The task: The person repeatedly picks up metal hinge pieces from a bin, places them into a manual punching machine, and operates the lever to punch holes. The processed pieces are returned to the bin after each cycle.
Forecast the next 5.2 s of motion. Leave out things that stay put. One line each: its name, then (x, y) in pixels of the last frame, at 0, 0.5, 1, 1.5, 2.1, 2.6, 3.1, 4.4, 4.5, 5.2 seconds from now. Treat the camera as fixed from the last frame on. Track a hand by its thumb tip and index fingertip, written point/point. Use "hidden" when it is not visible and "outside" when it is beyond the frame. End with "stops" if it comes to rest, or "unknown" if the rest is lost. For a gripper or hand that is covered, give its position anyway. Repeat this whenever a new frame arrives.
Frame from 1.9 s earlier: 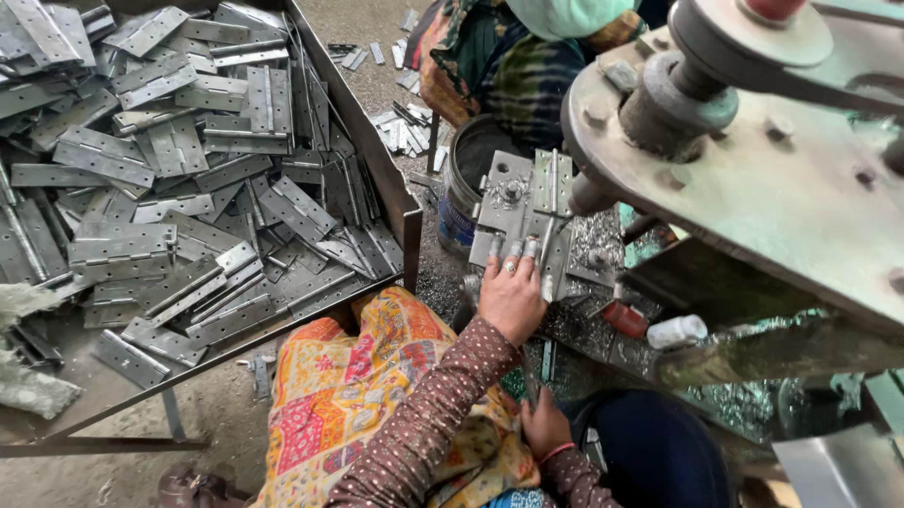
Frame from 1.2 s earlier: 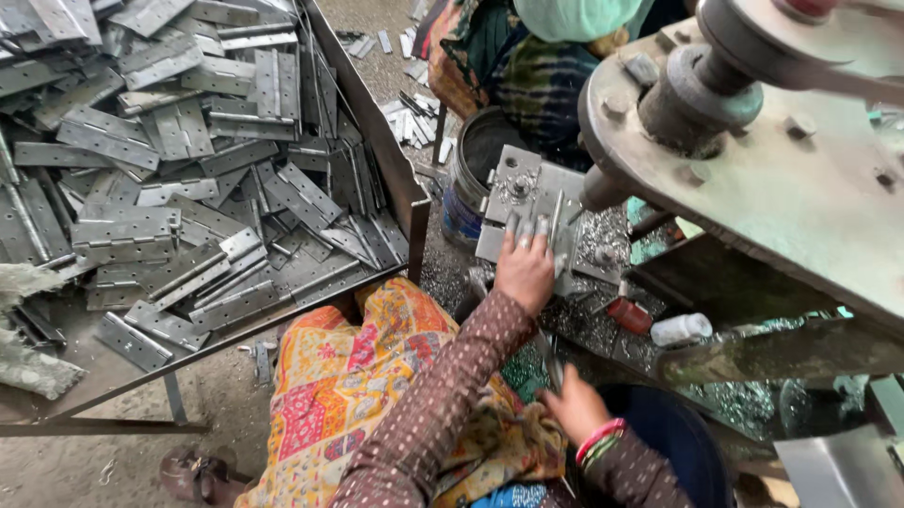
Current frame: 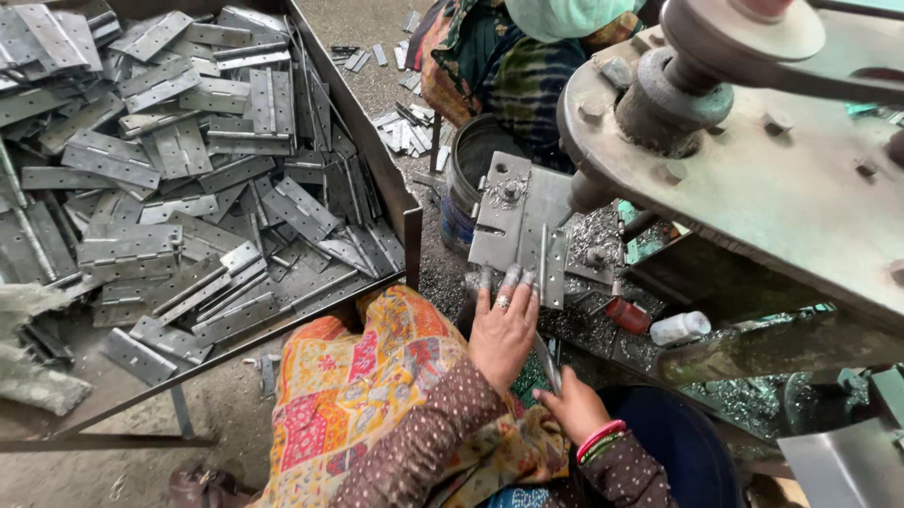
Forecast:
metal machine lever: (551, 371) (550, 370) (553, 371) (539, 379) (537, 385) (534, 380) (536, 381) (564, 367) (559, 371) (556, 361)
steel hinge: (542, 267) (517, 261) (534, 254) (548, 253) (547, 255) (546, 230) (548, 216) (563, 201) stops
steel hinge: (186, 291) (186, 291) (186, 291) (186, 291) (186, 291) (186, 291) (186, 291) (222, 275) (219, 269) (535, 256)
left hand: (527, 305)/(528, 278) (571, 246)/(561, 243) (528, 269)/(515, 241) (540, 283)/(535, 264) (530, 287)/(529, 268) (533, 271)/(531, 257) (540, 257)/(536, 253) (222, 306)/(217, 285) (207, 297)/(209, 283) (531, 263)/(538, 240)
right hand: (536, 388)/(560, 378) (533, 391)/(555, 388) (535, 393)/(564, 382) (529, 400)/(548, 392) (523, 405)/(543, 389) (526, 401)/(543, 394) (529, 402)/(548, 395) (565, 355)/(561, 368) (568, 363)/(562, 375) (556, 372)/(561, 383)

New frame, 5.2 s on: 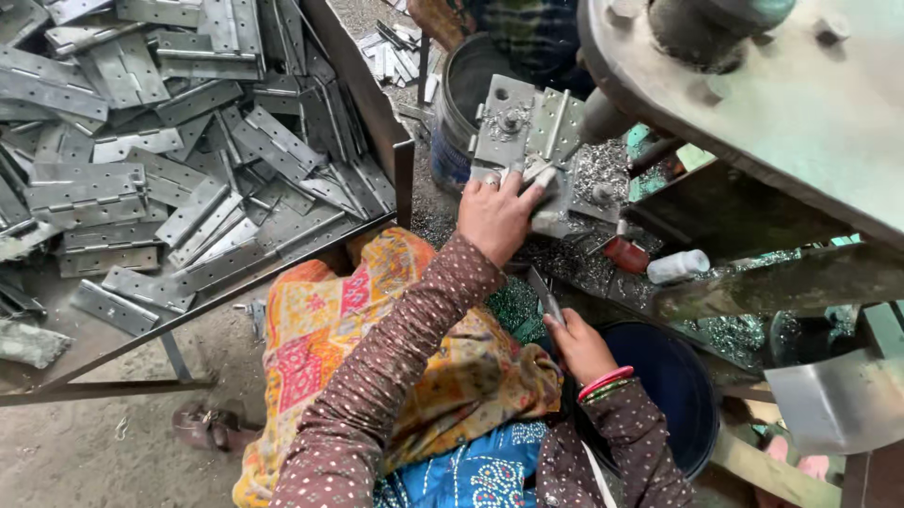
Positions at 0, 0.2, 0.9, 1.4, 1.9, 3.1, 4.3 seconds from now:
metal machine lever: (551, 306) (566, 301) (576, 322) (576, 322) (576, 322) (540, 322) (539, 319)
steel hinge: (534, 190) (555, 200) (546, 194) (545, 193) (544, 188) (551, 152) (556, 123)
left hand: (525, 202)/(533, 176) (527, 202)/(537, 174) (518, 203)/(517, 176) (522, 206)/(522, 180) (531, 209)/(526, 185) (541, 192)/(537, 179) (541, 163)/(539, 151)
right hand: (549, 316)/(554, 327) (557, 313)/(566, 326) (547, 382)/(546, 358) (631, 397)/(633, 394) (613, 486)/(611, 473) (532, 334)/(550, 329) (529, 334)/(548, 328)

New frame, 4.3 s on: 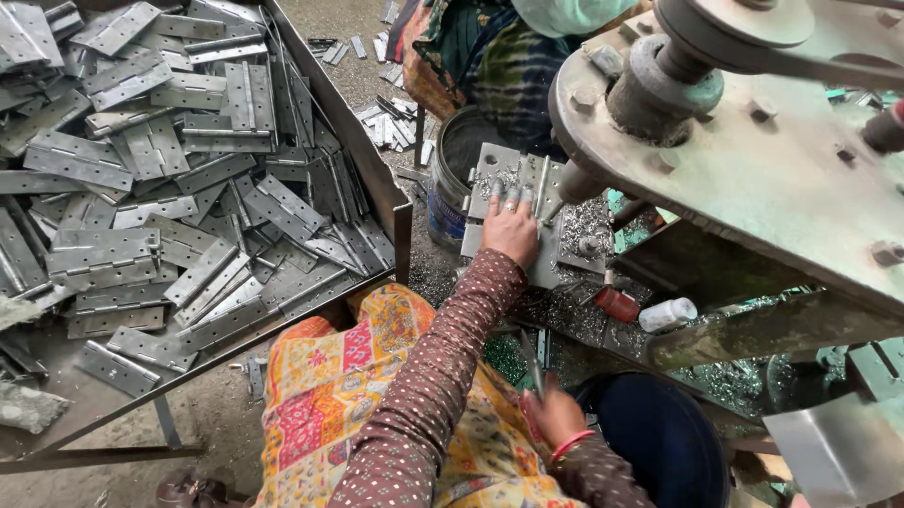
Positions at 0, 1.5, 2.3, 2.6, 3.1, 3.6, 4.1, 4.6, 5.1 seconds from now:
metal machine lever: (535, 371) (536, 363) (537, 368) (526, 376) (528, 375) (530, 371) (554, 361) (556, 360) (539, 366)
steel hinge: (540, 190) (531, 242) (534, 228) (534, 224) (541, 206) (540, 188) stops
steel hinge: (201, 274) (201, 274) (201, 274) (201, 274) (201, 274) (201, 274) (193, 286) (226, 292) (393, 201)
left hand: (530, 222)/(528, 212) (528, 270)/(523, 248) (528, 257)/(524, 247) (525, 261)/(523, 249) (534, 243)/(531, 233) (532, 222)/(532, 213) (240, 278)/(217, 257) (269, 277)/(265, 263) (403, 229)/(405, 206)
right hand: (527, 387)/(545, 380) (530, 384)/(547, 376) (533, 388)/(555, 376) (519, 389)/(535, 382) (518, 393)/(538, 380) (515, 393)/(531, 385) (541, 368)/(558, 365) (546, 377)/(566, 365) (530, 385)/(553, 376)

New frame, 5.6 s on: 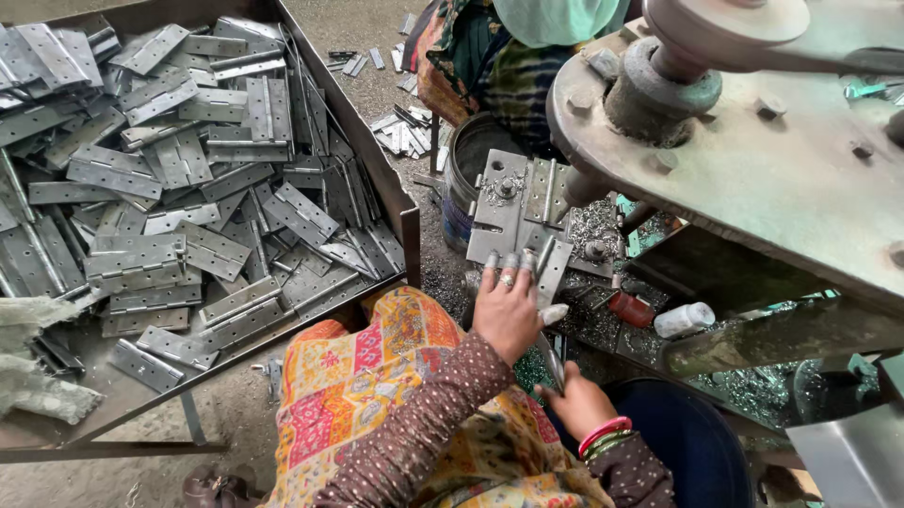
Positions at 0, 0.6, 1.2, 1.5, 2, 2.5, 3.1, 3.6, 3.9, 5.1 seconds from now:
metal machine lever: (554, 367) (544, 371) (533, 378) (550, 363) (546, 369) (548, 364) (550, 368) (549, 370) (541, 370) (540, 376)
steel hinge: (542, 271) (542, 239) (537, 222) (541, 207) (544, 188) (541, 230) (556, 234) (530, 257) (538, 240) (540, 224)
left hand: (553, 301)/(522, 272) (537, 258)/(532, 239) (529, 251)/(529, 239) (541, 241)/(535, 230) (535, 221)/(536, 211) (531, 270)/(529, 254) (572, 263)/(561, 261) (536, 289)/(513, 254) (536, 258)/(529, 232) (532, 254)/(527, 245)
right hand: (538, 386)/(566, 381) (533, 387)/(552, 384) (524, 395)/(542, 388) (539, 389)/(563, 386) (537, 391)/(559, 384) (536, 385)/(559, 381) (533, 387)/(555, 385) (534, 390)/(558, 383) (530, 389)/(553, 380) (530, 391)/(548, 383)

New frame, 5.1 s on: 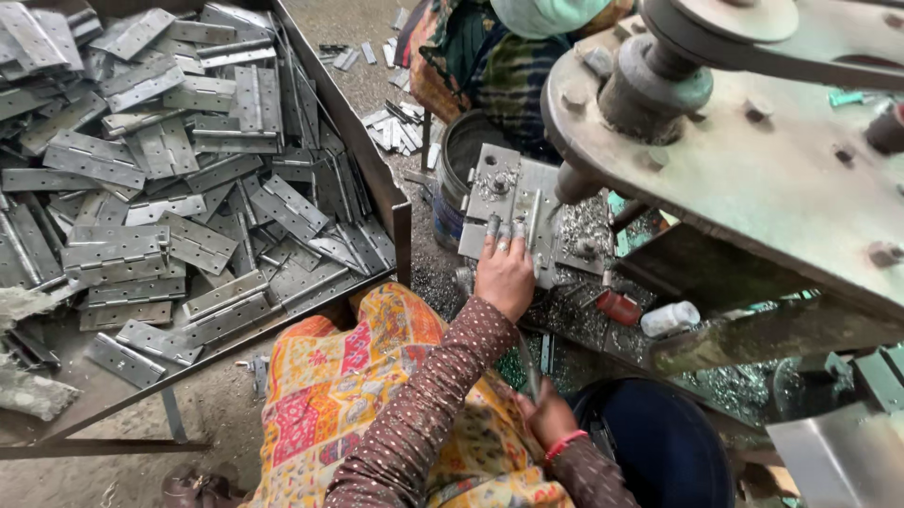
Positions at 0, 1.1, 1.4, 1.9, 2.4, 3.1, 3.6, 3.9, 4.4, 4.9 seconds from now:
metal machine lever: (531, 375) (539, 364) (558, 360) (569, 363) (549, 368) (545, 361) (544, 359) (529, 373) stops
steel hinge: (534, 224) (537, 186) (537, 186) (537, 186) (537, 186) (537, 186) (537, 186) (537, 186) (537, 186) hidden
steel hinge: (225, 295) (225, 295) (225, 295) (231, 293) (222, 291) (528, 250) (531, 260) (532, 244) (532, 244) (531, 224)
left hand: (525, 254)/(521, 245) (455, 249)/(457, 230) (256, 290)/(240, 274) (250, 289)/(235, 265) (248, 277)/(254, 255) (531, 287)/(522, 259) (529, 287)/(523, 264) (526, 268)/(520, 255) (521, 275)/(519, 259) (522, 251)/(520, 237)
right hand: (522, 390)/(539, 383) (527, 384)/(545, 385) (541, 386)/(556, 384) (550, 388)/(560, 386) (535, 388)/(547, 383) (527, 382)/(552, 378) (530, 377)/(553, 371) (517, 401)/(543, 382) (516, 389)/(535, 385) (516, 390)/(531, 386)

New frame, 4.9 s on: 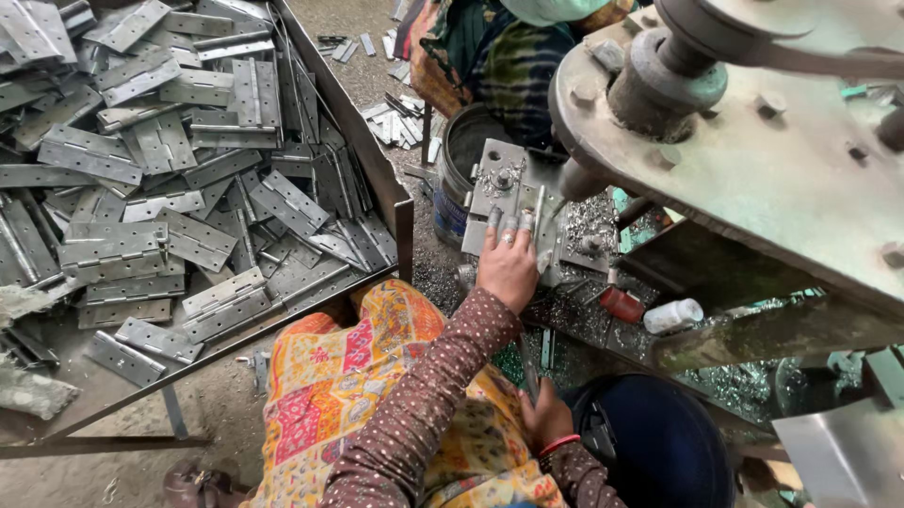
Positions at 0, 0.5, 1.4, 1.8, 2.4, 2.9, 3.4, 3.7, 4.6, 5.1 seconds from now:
metal machine lever: (530, 374) (528, 386) (546, 358) (546, 357) (546, 361) (536, 363) (539, 364) (527, 375) (555, 363) (568, 359)
steel hinge: (538, 222) (543, 216) (538, 257) (546, 250) (539, 252) (538, 238) (539, 222) (544, 207) (538, 189) (538, 189)
left hand: (529, 249)/(527, 235) (534, 246)/(533, 233) (528, 299)/(528, 276) (553, 267)/(542, 263) (546, 279)/(527, 246) (528, 258)/(525, 242) (529, 250)/(526, 238) (532, 241)/(528, 225) (350, 249)/(341, 236) (237, 308)/(225, 289)
right hand: (521, 389)/(536, 385) (519, 401)/(537, 392) (532, 374)/(556, 374) (530, 378)/(548, 380) (534, 380)/(554, 369) (530, 385)/(550, 387) (534, 384)/(556, 378) (517, 390)/(535, 379) (540, 389)/(555, 388) (547, 379)/(560, 381)

